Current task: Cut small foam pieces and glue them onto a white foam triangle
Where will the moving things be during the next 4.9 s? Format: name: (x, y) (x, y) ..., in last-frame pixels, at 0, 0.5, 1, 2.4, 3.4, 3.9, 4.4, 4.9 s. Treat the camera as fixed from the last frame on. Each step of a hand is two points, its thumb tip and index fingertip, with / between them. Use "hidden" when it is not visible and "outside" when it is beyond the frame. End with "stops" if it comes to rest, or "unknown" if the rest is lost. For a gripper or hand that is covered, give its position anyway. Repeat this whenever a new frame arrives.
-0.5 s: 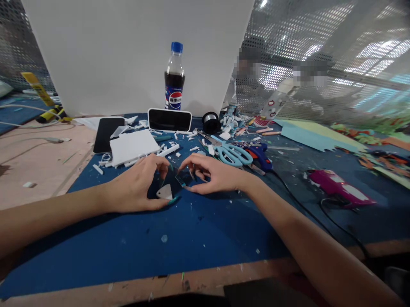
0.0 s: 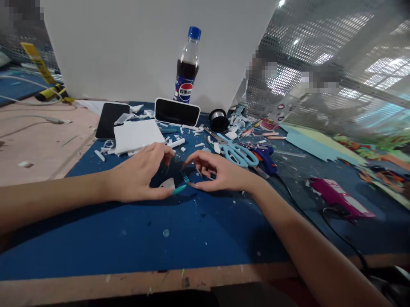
clear plastic sheet: (172, 173) (172, 167) (171, 167) (173, 165) stops
small white foam strip: (185, 177) (187, 178) (188, 176) (193, 175) (193, 175) (193, 175) (194, 167) (198, 148)
left hand: (173, 187)/(172, 161) (171, 178)/(170, 159) (171, 177)/(171, 159) (171, 175)/(171, 160) (172, 174)/(171, 160) (172, 174)/(171, 161) (171, 174)/(170, 161) (172, 170)/(173, 148)
right hand: (193, 184)/(186, 166) (195, 184)/(188, 166) (197, 184)/(191, 167) (199, 185)/(196, 167) (199, 186)/(197, 168) (200, 185)/(198, 168) (201, 178)/(198, 161) (215, 148)/(210, 154)

